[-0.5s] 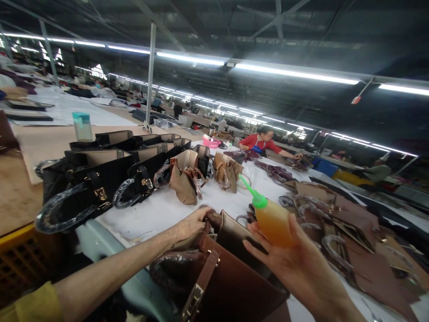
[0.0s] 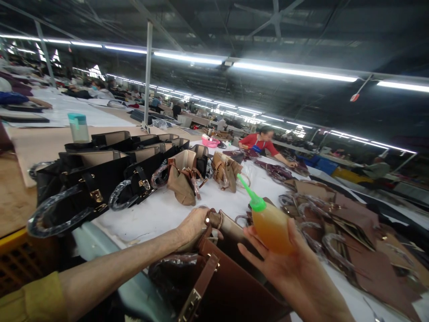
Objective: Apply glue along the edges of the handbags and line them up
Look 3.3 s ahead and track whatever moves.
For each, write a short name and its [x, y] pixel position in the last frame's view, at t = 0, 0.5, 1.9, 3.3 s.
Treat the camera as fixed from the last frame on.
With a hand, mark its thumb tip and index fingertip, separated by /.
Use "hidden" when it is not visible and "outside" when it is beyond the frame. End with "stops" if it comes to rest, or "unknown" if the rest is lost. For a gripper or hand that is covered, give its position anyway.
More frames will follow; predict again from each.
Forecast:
amber glue bottle with green nozzle: [271, 225] [276, 231] [284, 266] [264, 268]
brown handbag with tan lining: [225, 273] hidden [164, 279] [166, 289]
right hand: [290, 217]/[267, 213] [293, 219]/[268, 218] [284, 276]/[290, 249] [264, 280]/[269, 252]

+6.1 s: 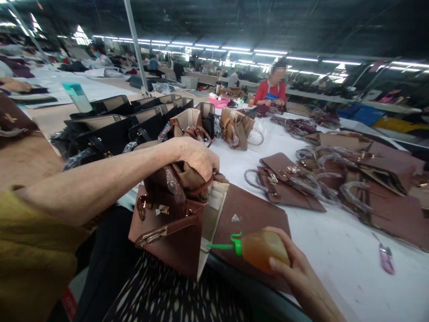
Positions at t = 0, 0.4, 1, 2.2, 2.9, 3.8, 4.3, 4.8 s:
amber glue bottle with green nozzle: [262, 250] [269, 228] [246, 203] [244, 216] [247, 222] [250, 250] [255, 257] [251, 264]
brown handbag with tan lining: hidden [182, 190] [172, 205] [170, 223] [166, 226] [165, 231] stops
right hand: [267, 255]/[264, 232] [274, 228]/[270, 216] [246, 207]/[251, 195] [246, 219]/[249, 206] [250, 221]/[249, 214] [255, 251]/[249, 233] [257, 251]/[251, 246] [254, 257]/[247, 252]

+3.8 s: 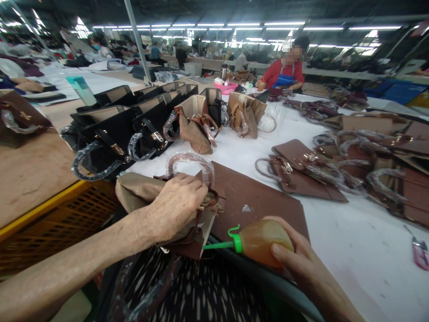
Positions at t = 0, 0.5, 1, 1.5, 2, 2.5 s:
amber glue bottle with green nozzle: [263, 242] [269, 250] [265, 257] [262, 240] [258, 223] [250, 218]
brown handbag with tan lining: [173, 222] [173, 223] [173, 222] [173, 221] [174, 216] [175, 209]
left hand: [200, 205]/[200, 203] [202, 205]/[199, 203] [203, 204]/[200, 203] [201, 204]/[199, 202] [201, 199]/[200, 197] [198, 189]/[198, 191]
right hand: [270, 244]/[262, 225] [272, 245]/[264, 239] [269, 251]/[260, 244] [264, 241]/[268, 226] [256, 229]/[264, 212] [255, 226]/[256, 207]

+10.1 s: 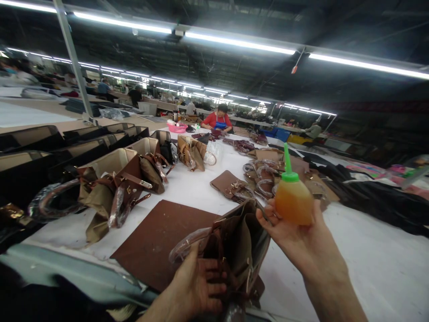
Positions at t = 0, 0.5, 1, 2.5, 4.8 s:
amber glue bottle with green nozzle: [293, 199] [343, 217] [346, 213] [277, 188] hidden
brown handbag with tan lining: [235, 255] [254, 252] [223, 227] [205, 239] [176, 231]
left hand: [200, 238]/[226, 266] [231, 214]/[235, 219] [227, 255]/[219, 255] [164, 229]/[163, 238] [188, 205]/[184, 209]
right hand: [311, 199]/[284, 192] [358, 217]/[323, 200] [355, 214]/[318, 197] [292, 187]/[269, 183] unknown

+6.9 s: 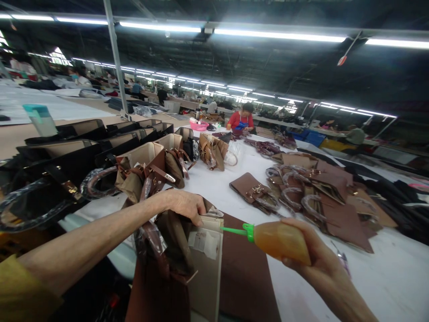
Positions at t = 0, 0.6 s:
amber glue bottle with green nozzle: [280, 241] [279, 259]
brown handbag with tan lining: [178, 264] [176, 272]
right hand: [280, 250]/[283, 222] [281, 272]/[278, 238]

